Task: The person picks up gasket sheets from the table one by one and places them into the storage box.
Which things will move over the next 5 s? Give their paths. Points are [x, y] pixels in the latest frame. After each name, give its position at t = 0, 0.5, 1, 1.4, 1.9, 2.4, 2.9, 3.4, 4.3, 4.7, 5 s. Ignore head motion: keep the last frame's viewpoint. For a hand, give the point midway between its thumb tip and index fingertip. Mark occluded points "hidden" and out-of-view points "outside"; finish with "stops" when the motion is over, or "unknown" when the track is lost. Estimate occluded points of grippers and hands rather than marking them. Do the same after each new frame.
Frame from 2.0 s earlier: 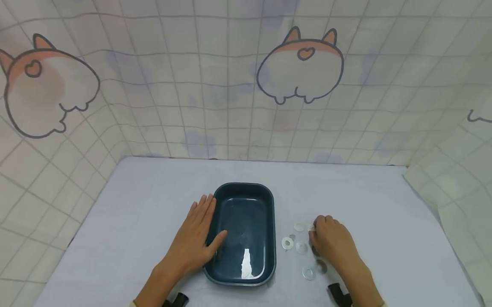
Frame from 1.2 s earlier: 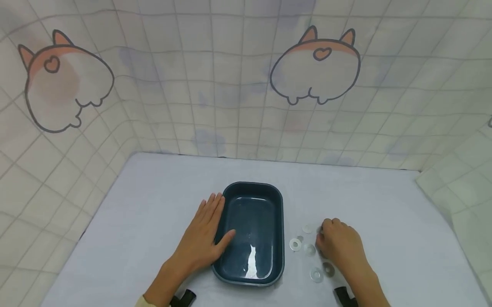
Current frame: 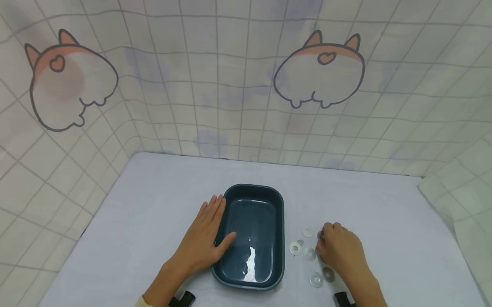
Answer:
silver metal washer: [321, 235] [322, 236] [320, 238] [315, 236] [311, 231] [303, 223] [293, 219] [288, 217] [271, 218] [267, 218] [265, 218]
right hand: [320, 235] [318, 236] [316, 237] [310, 236] [307, 231] [299, 224] [290, 219] [284, 218] [268, 218] [264, 217] [263, 217]

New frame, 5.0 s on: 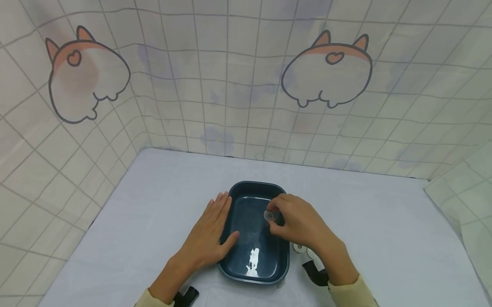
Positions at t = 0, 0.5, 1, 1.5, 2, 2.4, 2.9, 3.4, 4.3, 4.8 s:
silver metal washer: [270, 216] [267, 214] [255, 220] stops
right hand: [268, 215] [266, 213] [260, 212] [269, 216] [284, 218] [283, 217] [280, 220] [281, 220] [303, 243] [307, 239]

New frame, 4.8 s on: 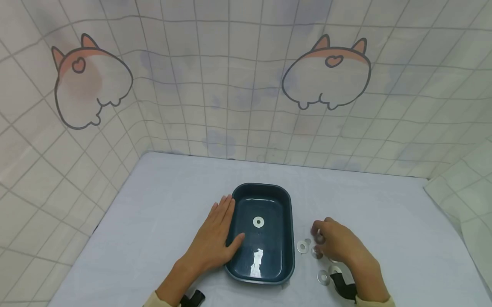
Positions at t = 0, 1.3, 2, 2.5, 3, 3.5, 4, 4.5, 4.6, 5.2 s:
silver metal washer: [319, 237] [320, 241] [319, 241] [318, 241] [317, 238] [314, 234] [310, 225] [307, 223] stops
right hand: [309, 240] [315, 241] [317, 243] [314, 245] [313, 239] [309, 234] [305, 225] stops

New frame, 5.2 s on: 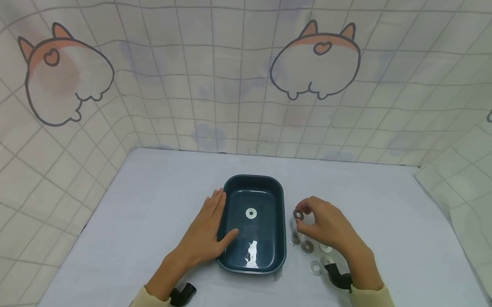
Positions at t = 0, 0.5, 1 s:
silver metal washer: [298, 215] [297, 211] [287, 210]
right hand: [296, 215] [294, 211] [285, 209]

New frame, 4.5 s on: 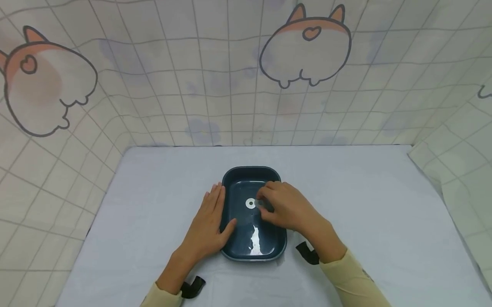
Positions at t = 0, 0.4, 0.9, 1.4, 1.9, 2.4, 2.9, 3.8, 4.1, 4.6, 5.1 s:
silver metal washer: [261, 203] [254, 213] stops
right hand: [258, 203] [254, 201] [269, 200] [286, 205] [290, 219] [292, 221] stops

